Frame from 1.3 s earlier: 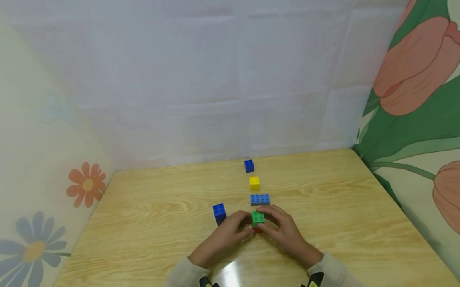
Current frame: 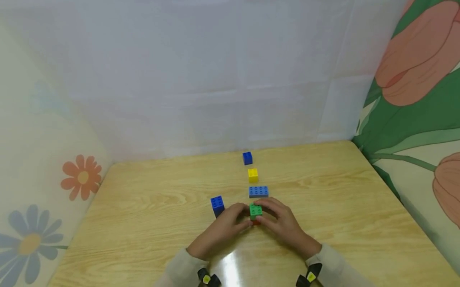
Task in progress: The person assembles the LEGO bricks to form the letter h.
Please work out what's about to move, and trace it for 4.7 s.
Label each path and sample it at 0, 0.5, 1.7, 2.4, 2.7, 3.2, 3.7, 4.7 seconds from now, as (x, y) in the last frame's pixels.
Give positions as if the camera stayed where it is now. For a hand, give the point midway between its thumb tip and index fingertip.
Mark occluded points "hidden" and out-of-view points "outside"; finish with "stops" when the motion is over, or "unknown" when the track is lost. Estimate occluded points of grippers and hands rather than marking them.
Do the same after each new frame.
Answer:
left hand: (238, 214) (238, 214) (239, 213) (239, 214) (239, 214) (239, 215) (241, 210) (208, 193)
right hand: (241, 209) (240, 209) (240, 209) (240, 210) (240, 210) (241, 210) (252, 200) (252, 191)

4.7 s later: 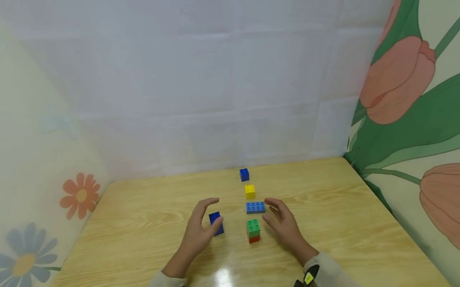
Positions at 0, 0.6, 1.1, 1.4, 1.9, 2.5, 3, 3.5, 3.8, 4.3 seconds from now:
tall dark blue brick stack: (216, 222) (216, 222) (216, 223) (217, 224) (221, 227) (229, 231) (230, 231) stops
light blue long brick: (255, 207) (255, 207) (255, 207) (256, 207) (256, 208) (258, 205) (257, 205) (251, 208) (248, 211) (243, 217)
left hand: (207, 207) (198, 210) (202, 219) (202, 222) (206, 224) (214, 229) (215, 229) stops
right hand: (250, 205) (247, 202) (245, 204) (245, 205) (245, 206) (246, 205) (246, 205) (242, 208) (239, 211) (234, 217)

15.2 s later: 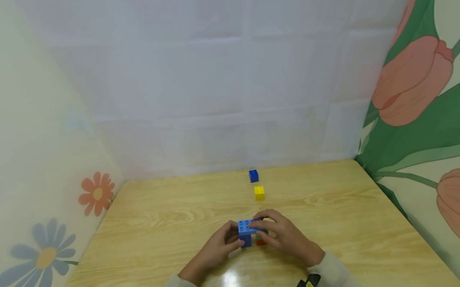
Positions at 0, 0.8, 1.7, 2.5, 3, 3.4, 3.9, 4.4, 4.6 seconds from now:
right hand: (238, 227) (243, 220) (255, 197) (249, 185) (246, 186) (246, 188) stops

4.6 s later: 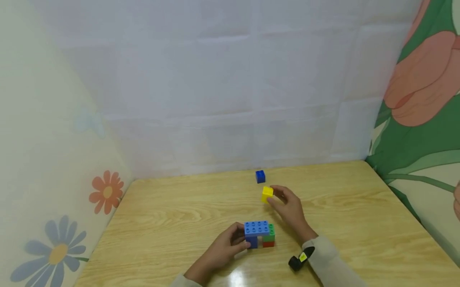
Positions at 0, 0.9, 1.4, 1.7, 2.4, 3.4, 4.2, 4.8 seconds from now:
yellow square brick: (267, 195) (260, 199) (251, 214) (251, 217) (251, 221) stops
right hand: (254, 191) (247, 198) (238, 211) (237, 213) (235, 219) stops

